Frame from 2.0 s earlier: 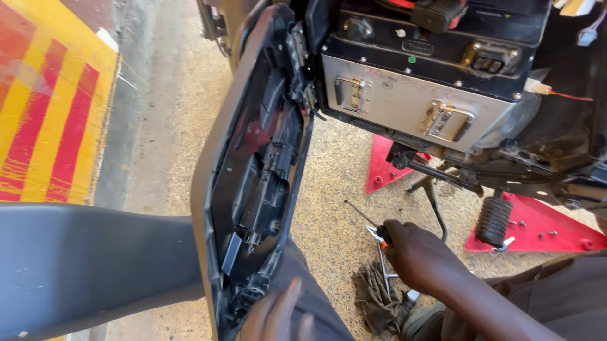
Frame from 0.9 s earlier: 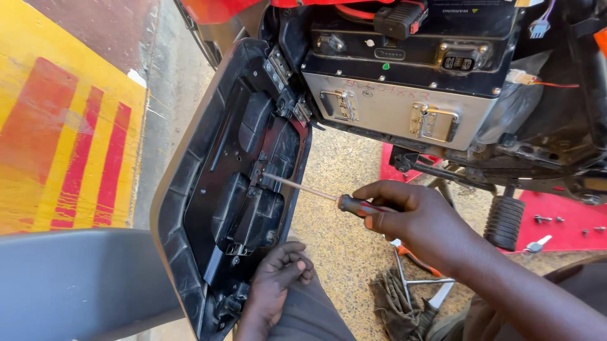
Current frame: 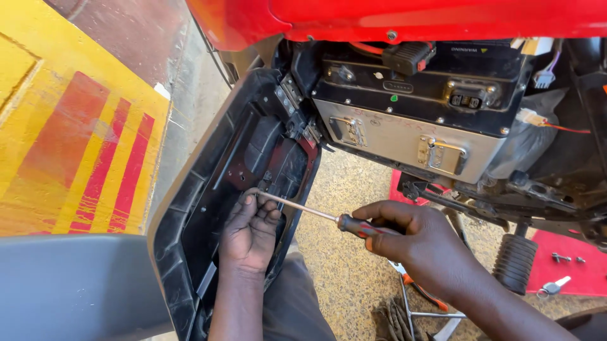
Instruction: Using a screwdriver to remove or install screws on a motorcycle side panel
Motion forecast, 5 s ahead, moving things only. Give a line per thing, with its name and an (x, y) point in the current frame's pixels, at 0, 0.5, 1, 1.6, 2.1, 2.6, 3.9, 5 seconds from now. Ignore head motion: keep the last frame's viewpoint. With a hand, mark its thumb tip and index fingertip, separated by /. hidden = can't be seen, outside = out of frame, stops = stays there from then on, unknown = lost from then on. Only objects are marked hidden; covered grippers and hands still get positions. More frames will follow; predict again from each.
red and black screwdriver: (340, 222) (336, 223) (337, 224) (331, 221) (313, 207) (312, 207) (314, 200) (313, 196)
small dark screw: (254, 190) (254, 196) (253, 199) (257, 191) (242, 180) (240, 178) (239, 180) (234, 179)
left hand: (250, 199)/(256, 193) (247, 199)/(256, 194) (248, 200)/(258, 196) (250, 191)/(259, 188) (253, 189)/(251, 181) (252, 189)/(249, 181) (316, 212)/(313, 185) (319, 198)/(311, 191)
right hand: (374, 247)/(354, 226) (368, 245)/(351, 227) (372, 250)/(352, 227) (362, 253)/(343, 224) (339, 237)/(324, 211) (337, 234)/(322, 209) (338, 207)/(334, 214) (363, 228)/(357, 200)

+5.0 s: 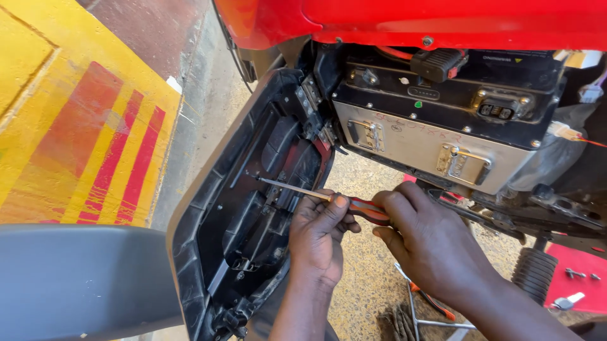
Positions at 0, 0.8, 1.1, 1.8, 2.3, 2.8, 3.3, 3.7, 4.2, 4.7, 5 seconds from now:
small dark screw: (256, 177) (256, 177) (259, 178) (261, 178) (260, 178) (260, 179) (259, 180) (260, 180) (261, 180) (266, 180) (267, 182)
left hand: (339, 201)/(331, 193) (210, 274)/(194, 256) (209, 287)/(203, 274) (211, 286)/(209, 274) (210, 286)/(210, 276) (210, 286)/(210, 277) (209, 288)/(209, 275) (210, 288)/(210, 278) (210, 288)/(210, 279) (212, 286)/(204, 274) (208, 289)/(202, 279)
right hand: (384, 234)/(379, 205) (391, 195)/(374, 215) (382, 216)/(382, 183) (392, 192)/(375, 210) (384, 204)/(385, 190) (380, 217)/(384, 188) (380, 216)/(380, 197) (374, 227)/(380, 206) (373, 227)/(381, 219) (391, 204)/(380, 233) (373, 230)/(385, 214)

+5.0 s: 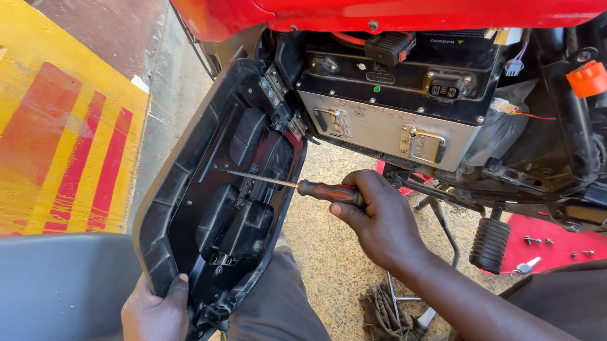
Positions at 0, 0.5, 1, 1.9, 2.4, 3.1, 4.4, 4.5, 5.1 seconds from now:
red and black screwdriver: (300, 187) (296, 188) (303, 193) (295, 197) (295, 193) (411, 224) (411, 229) (409, 229) (391, 232)
black hinged side panel: (224, 188) (220, 188) (226, 187) (223, 190) (223, 185) (229, 193) (227, 199) stops
small dark screw: hidden hidden hidden hidden hidden hidden (397, 232) (395, 232) (365, 242)
left hand: (178, 284)/(172, 275) (176, 284)/(166, 274) (183, 282)/(174, 273) (179, 285)/(176, 273) (180, 286)/(174, 271) (181, 284)/(178, 275) (181, 286)/(180, 279) (183, 286)/(180, 275) (235, 294)/(234, 277)
right hand: (334, 209)/(345, 193) (331, 212)/(343, 195) (332, 207)/(345, 207) (326, 220)/(297, 192) (327, 225)/(309, 191) (412, 226)/(414, 222) (412, 229)/(421, 229) (411, 229)/(418, 229) (401, 237)/(402, 229)

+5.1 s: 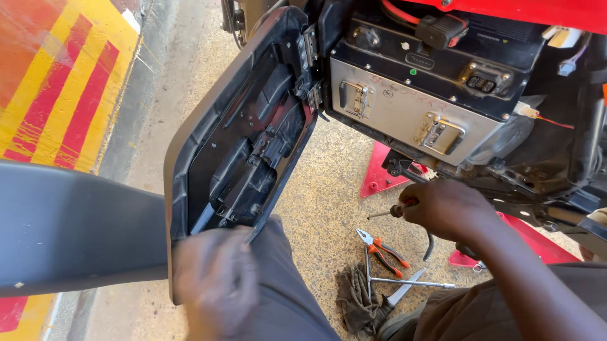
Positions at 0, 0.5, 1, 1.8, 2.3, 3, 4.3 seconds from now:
red and black screwdriver: (396, 210) (391, 258) (376, 257) (365, 215) (327, 185) (324, 187) (324, 199)
small dark screw: (369, 217) (327, 263) hidden hidden hidden hidden (267, 181)
left hand: (244, 248)/(246, 231) (317, 251)/(333, 263) (301, 258)/(311, 256) (263, 179)/(269, 178) (257, 181)/(256, 175) (260, 187)/(267, 182) (251, 178)/(257, 181)
right hand: (407, 215)/(405, 209) (447, 279)/(422, 261) (441, 282)/(414, 254) (384, 238)/(393, 231) (340, 205)/(343, 200) (338, 210)/(342, 203) (360, 216)/(360, 207)

